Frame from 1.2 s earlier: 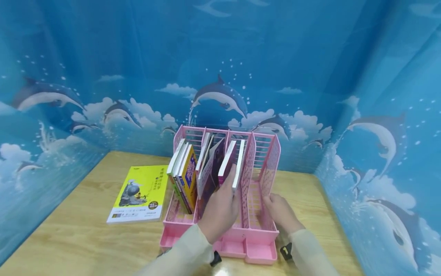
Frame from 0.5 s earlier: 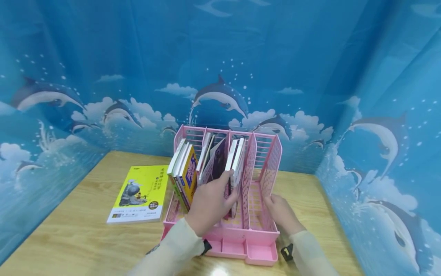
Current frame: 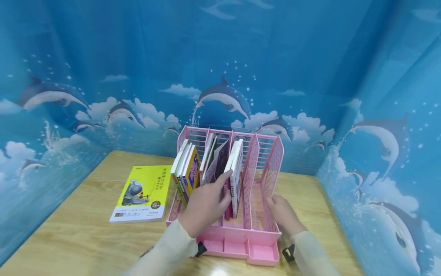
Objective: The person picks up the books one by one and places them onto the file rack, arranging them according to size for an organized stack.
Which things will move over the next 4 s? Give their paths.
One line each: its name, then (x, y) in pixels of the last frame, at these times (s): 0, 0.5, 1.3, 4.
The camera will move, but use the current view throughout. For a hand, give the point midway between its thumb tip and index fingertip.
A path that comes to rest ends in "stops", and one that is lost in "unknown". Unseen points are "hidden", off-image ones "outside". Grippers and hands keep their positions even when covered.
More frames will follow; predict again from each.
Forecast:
left hand: (230, 181) (161, 178) (124, 201) unknown

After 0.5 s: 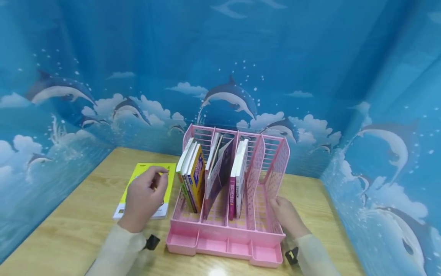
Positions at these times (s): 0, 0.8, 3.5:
left hand: (167, 176) (128, 198) unknown

